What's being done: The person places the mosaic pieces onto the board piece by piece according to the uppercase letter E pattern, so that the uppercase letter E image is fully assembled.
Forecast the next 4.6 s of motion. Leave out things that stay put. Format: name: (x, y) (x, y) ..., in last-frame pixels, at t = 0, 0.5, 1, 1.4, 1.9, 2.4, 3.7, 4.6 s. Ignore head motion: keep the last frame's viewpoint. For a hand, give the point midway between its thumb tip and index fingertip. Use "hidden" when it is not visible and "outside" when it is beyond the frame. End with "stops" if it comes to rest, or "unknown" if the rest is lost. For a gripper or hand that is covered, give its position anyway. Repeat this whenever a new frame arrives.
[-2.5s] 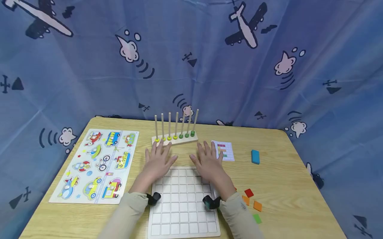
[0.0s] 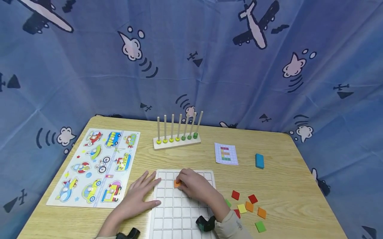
red square tile: (235, 195) (235, 195) (235, 194) (235, 193) (234, 191) (212, 184) (185, 183) (186, 183)
right hand: (184, 185) (188, 183) (232, 187) (239, 194) (239, 192) (217, 185) (192, 183) (231, 180)

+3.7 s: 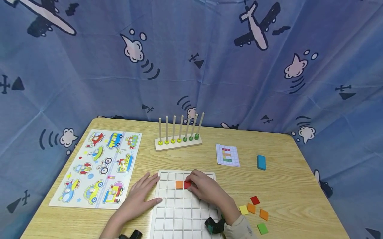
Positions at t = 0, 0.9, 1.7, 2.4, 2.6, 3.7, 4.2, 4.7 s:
red square tile: (255, 200) hidden (254, 197) (239, 189) (224, 185) (195, 185) stops
right hand: (193, 184) (233, 182) (259, 196) (245, 188) (229, 186) (201, 186) (201, 186) (219, 191)

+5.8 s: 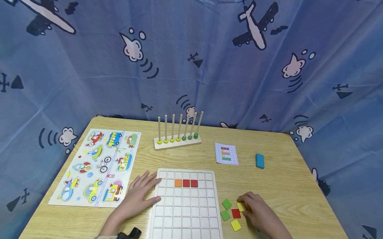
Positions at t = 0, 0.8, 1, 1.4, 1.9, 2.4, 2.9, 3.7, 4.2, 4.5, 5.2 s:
yellow square tile: (241, 206) (237, 208) (237, 208) (237, 207) (235, 198) (197, 192) (179, 191) stops
right hand: (246, 207) (244, 208) (244, 208) (241, 207) (241, 198) (206, 193) (187, 192) (185, 193) (211, 188) (246, 196) (259, 207)

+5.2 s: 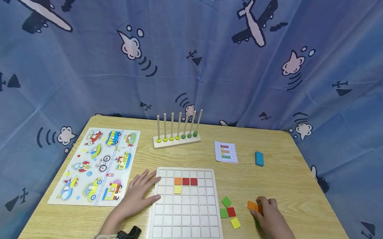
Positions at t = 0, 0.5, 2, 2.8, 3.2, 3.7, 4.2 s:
orange square tile: (260, 208) (241, 200) (182, 197) (177, 198) stops
orange square tile: (252, 206) (234, 199) stops
green square tile: (257, 224) (257, 224) (257, 224) (257, 224) (257, 224) (250, 217) (246, 213)
right hand: (259, 205) (243, 200) (191, 199) (185, 201) (185, 201) (216, 196) (248, 213)

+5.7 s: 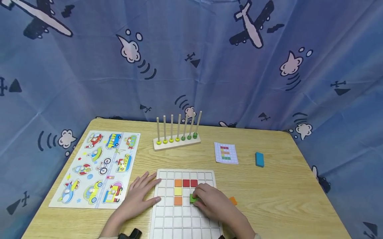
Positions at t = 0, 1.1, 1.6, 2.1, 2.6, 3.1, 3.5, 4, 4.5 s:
orange square tile: (233, 200) (233, 200) (233, 200) (232, 199) (230, 195) (204, 200) (197, 201) stops
right hand: (201, 200) (194, 202) (231, 196) (237, 200) (235, 197) (211, 201) (203, 202) (201, 202) (218, 199)

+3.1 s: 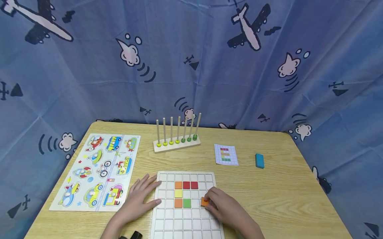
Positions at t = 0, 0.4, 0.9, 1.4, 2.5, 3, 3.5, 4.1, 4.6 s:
orange square tile: (205, 202) (197, 203) stops
green square tile: hidden hidden hidden hidden (226, 200) (206, 202) (179, 212) stops
right hand: (211, 203) (204, 204) (201, 204) (218, 201) (232, 201) (213, 205) (188, 215) (186, 216) (201, 213)

